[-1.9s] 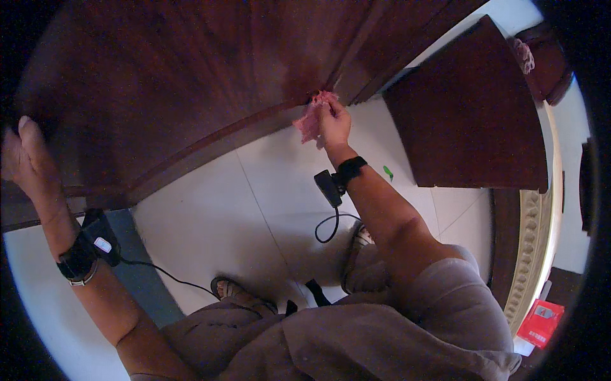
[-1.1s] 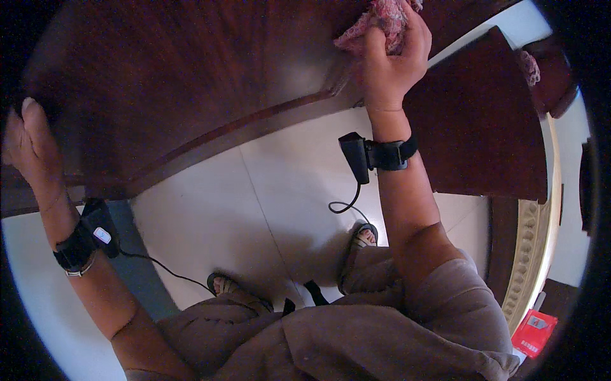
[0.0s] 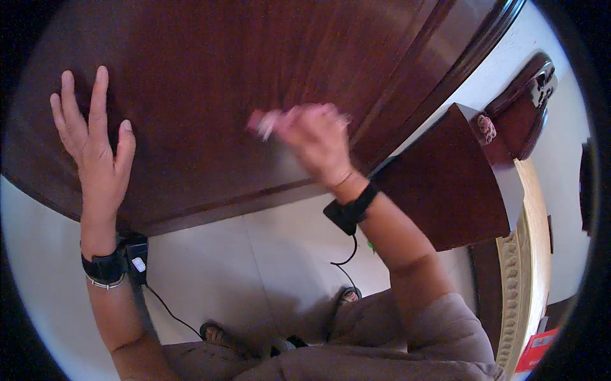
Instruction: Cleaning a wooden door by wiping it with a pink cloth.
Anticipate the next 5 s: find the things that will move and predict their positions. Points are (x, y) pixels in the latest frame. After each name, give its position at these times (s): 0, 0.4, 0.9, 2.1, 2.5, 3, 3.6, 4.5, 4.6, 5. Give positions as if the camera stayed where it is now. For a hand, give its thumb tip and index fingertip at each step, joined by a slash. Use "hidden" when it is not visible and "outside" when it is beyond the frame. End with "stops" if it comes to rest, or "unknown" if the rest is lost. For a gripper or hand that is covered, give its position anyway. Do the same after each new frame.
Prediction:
pink patterned cloth: (286, 120) (273, 104) (240, 148) (202, 191) (327, 11) (199, 192) (356, 8) (161, 182) (147, 109) outside
left hand: (114, 120)/(103, 70) (122, 120)/(115, 65) (125, 120)/(110, 66) (86, 120)/(85, 88) (94, 130)/(88, 91) (75, 150)/(78, 119) (71, 144)/(67, 109) (46, 160)/(36, 136) (49, 163)/(39, 139) (53, 163)/(47, 138)
right hand: (313, 116)/(305, 100) (277, 154)/(258, 143) (256, 143)/(232, 132) (222, 204)/(200, 200) (308, 18)/outside (194, 217)/(173, 214) (352, 0)/outside (178, 194)/(164, 186) (158, 140)/(136, 130) outside

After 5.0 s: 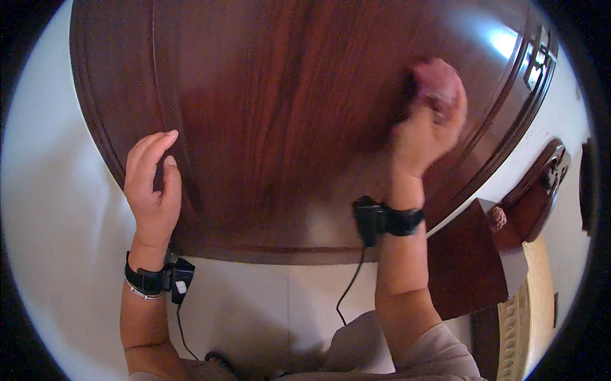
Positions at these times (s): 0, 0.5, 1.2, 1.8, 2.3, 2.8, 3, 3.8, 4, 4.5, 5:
pink patterned cloth: (432, 86) (240, 213) (341, 14) (240, 229) (295, 195) (274, 184) (264, 186) (254, 213) (257, 216) (273, 192) (224, 154)
left hand: (167, 160)/(173, 135) (158, 155)/(165, 131) (161, 166)/(170, 148) (151, 147)/(153, 126) (235, 151)/(246, 135) (276, 194)/(261, 157) (267, 186)/(254, 166) (222, 198)/(251, 148) (226, 206)/(253, 155) (251, 179)/(257, 144) (231, 158)/(217, 101)
right hand: (428, 102)/(451, 87) (250, 232)/(238, 222) (417, 33)/(405, 13) (262, 236)/(245, 217) (307, 183)/(276, 172) (284, 186)/(292, 142) (286, 186)/(282, 174) (298, 174)/(296, 172) (290, 178)/(286, 169) (276, 193)/(281, 163) (282, 188)/(273, 162)

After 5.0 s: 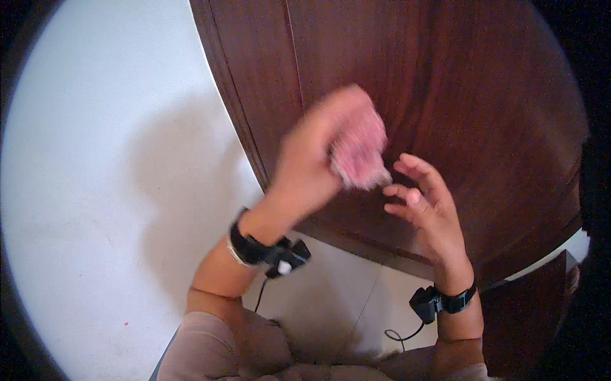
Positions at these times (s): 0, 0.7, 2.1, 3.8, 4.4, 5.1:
pink patterned cloth: (361, 148) (296, 206) (282, 199) (306, 235) (407, 260) (338, 242)
left hand: (367, 153)/(357, 98) (289, 210)/(302, 199) (286, 203)/(268, 188) (292, 223)/(306, 230) (410, 259)/(406, 240) (339, 245)/(337, 233)
right hand: (409, 188)/(402, 161) (430, 173)/(420, 167) (469, 144)/(460, 127) (465, 169)/(457, 158) (470, 183)/(466, 173) (491, 177)/(482, 166)

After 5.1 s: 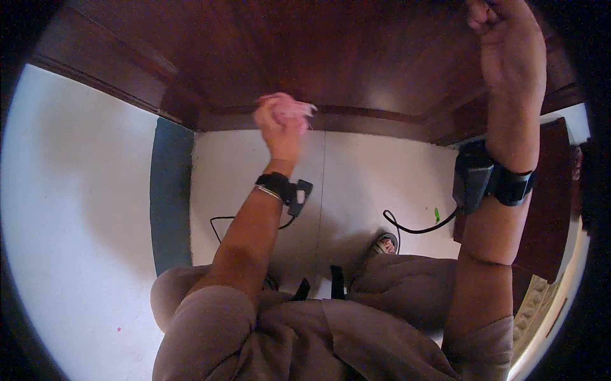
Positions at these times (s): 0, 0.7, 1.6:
pink patterned cloth: (286, 110) (385, 123) (368, 92)
left hand: (289, 114)/(281, 100) (379, 120)/(362, 102) (367, 102)/(354, 71)

